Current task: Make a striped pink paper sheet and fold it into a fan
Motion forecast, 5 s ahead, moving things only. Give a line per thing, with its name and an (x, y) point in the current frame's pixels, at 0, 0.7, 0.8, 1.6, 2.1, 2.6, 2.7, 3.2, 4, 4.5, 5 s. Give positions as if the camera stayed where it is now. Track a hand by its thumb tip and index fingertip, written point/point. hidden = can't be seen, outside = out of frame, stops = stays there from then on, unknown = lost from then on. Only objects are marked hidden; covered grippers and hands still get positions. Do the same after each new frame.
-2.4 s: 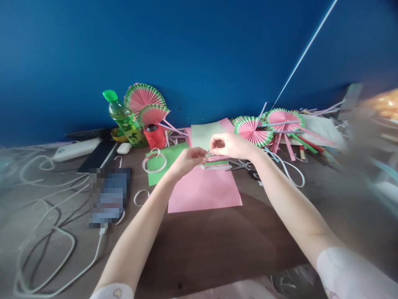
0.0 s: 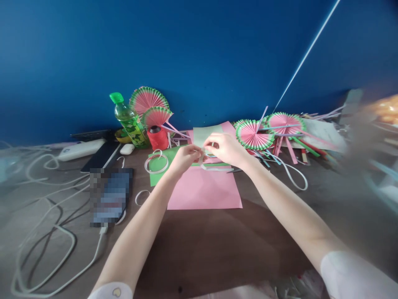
pale green paper strip: (206, 167) (208, 168) (208, 169) (204, 169) (204, 169) (204, 169) (204, 169) (205, 170) (202, 161) (198, 150) (192, 154)
left hand: (204, 153)/(203, 154) (202, 157)/(204, 160) (202, 158)/(204, 160) (202, 159)/(205, 154) (203, 158)/(209, 157) (203, 158)/(207, 157) (203, 158)/(207, 157) (202, 152)/(202, 154) (198, 167)/(199, 161) (195, 157)/(198, 161) (195, 150)/(196, 154)
right hand: (207, 147)/(206, 150) (207, 153)/(209, 160) (208, 153)/(209, 160) (234, 139)/(231, 144) (211, 147)/(205, 149) (210, 149)/(202, 150) (210, 149)/(202, 150) (207, 150)/(196, 152) (200, 152)/(204, 151) (208, 145)/(208, 146) (206, 143)/(202, 145)

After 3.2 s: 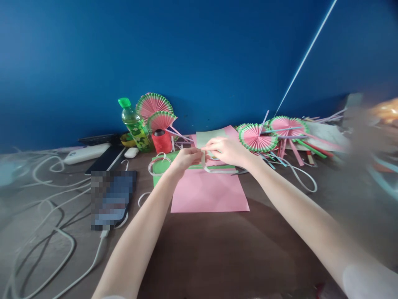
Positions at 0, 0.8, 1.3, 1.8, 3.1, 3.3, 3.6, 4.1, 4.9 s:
pale green paper strip: (209, 170) (206, 161) (202, 149) (197, 152) (200, 148) stops
left hand: (206, 152)/(206, 155) (202, 167)/(203, 161) (199, 157)/(202, 161) (200, 149)/(200, 153) (205, 145)/(204, 147) stops
right hand: (211, 150)/(200, 153) (205, 152)/(208, 151) (212, 144)/(213, 145) (210, 142)/(207, 143) (207, 145)/(204, 149) stops

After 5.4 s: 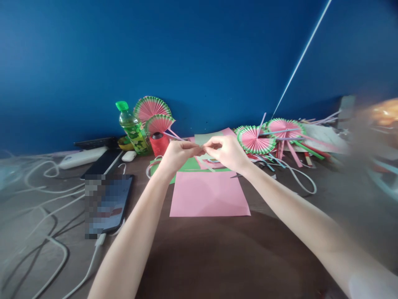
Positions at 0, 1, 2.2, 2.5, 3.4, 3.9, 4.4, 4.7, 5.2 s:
pale green paper strip: (199, 153) (200, 153) (203, 154) (192, 154) (184, 160) (190, 162) (189, 173) (192, 157) (200, 153)
white tape backing strip: hidden hidden (208, 165) (217, 143) hidden hidden hidden hidden hidden
left hand: (202, 149)/(204, 150) (205, 149)/(205, 150) (202, 153)/(203, 155) (185, 158)/(185, 162) (170, 165)/(179, 159) (164, 148)/(168, 148) (203, 170)/(205, 174) (197, 157)/(200, 160) (205, 152)/(207, 150)
right hand: (206, 149)/(203, 153) (207, 149)/(203, 153) (212, 146)/(209, 149) (230, 139)/(228, 141) (219, 152)/(209, 149) (215, 161)/(212, 163) (210, 157)/(205, 161) (210, 144)/(204, 148) (208, 148)/(202, 151)

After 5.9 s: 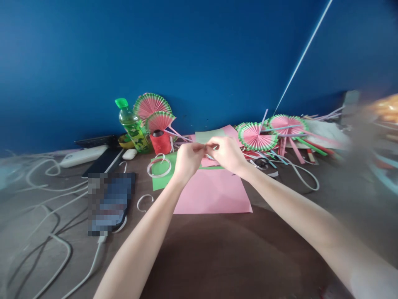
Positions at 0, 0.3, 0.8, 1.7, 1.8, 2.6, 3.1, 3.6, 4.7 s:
pale green paper strip: (205, 150) (205, 150) (204, 150) (186, 152) (186, 152) (204, 164) (202, 168) (201, 165) (202, 158)
left hand: (203, 151)/(209, 152) (203, 152)/(208, 154) (204, 152)/(209, 152) (178, 159)/(189, 158) (177, 159)/(188, 159) (191, 167)/(200, 167) (190, 159)/(198, 162) (192, 156)/(196, 161) (205, 151)/(205, 158)
right hand: (209, 149)/(206, 154) (209, 151)/(207, 156) (211, 149)/(207, 151) (246, 133)/(246, 137) unknown

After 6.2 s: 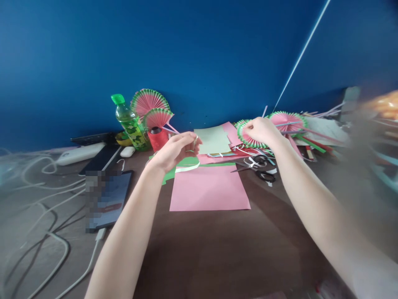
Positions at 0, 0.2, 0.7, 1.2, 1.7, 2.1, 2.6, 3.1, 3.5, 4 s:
pink paper sheet with green edge: (208, 188) (208, 188) (208, 188) (208, 188) (211, 205) (214, 214) stops
pale green paper strip: (192, 165) (202, 158) (204, 158) (211, 155) (206, 166) (208, 172) (200, 185) (198, 188) (198, 189) (197, 184)
left hand: (197, 136)/(198, 144) (191, 130)/(198, 139) (176, 138)/(191, 142) (178, 158)/(185, 159) (195, 222)/(195, 199) (182, 199)/(186, 194) (180, 183)/(179, 185) (177, 190)/(175, 196) (175, 192)/(174, 196) (174, 188)/(174, 192)
right hand: (242, 132)/(241, 136) (215, 149)/(205, 147) (208, 165)/(210, 169) (217, 159)/(218, 162) (215, 170)/(212, 172) (216, 174)/(214, 177) (208, 184)/(207, 188) (204, 188)/(205, 192) (203, 187)/(208, 193) (200, 183)/(212, 184)

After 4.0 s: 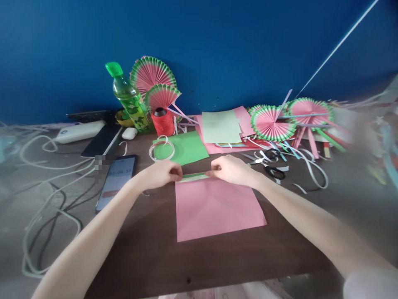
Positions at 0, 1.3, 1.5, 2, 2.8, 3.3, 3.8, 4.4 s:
left hand: (179, 178)/(179, 181) (179, 180)/(178, 179) (179, 179)/(177, 179) (179, 179)/(177, 179) (189, 181)/(193, 169) (197, 196)/(201, 176) stops
right hand: (206, 175)/(219, 177) (206, 175)/(216, 178) (206, 175)/(216, 178) (206, 175)/(216, 178) (205, 175)/(216, 178) (206, 173)/(216, 178) (220, 175)/(229, 180) (222, 175)/(230, 180)

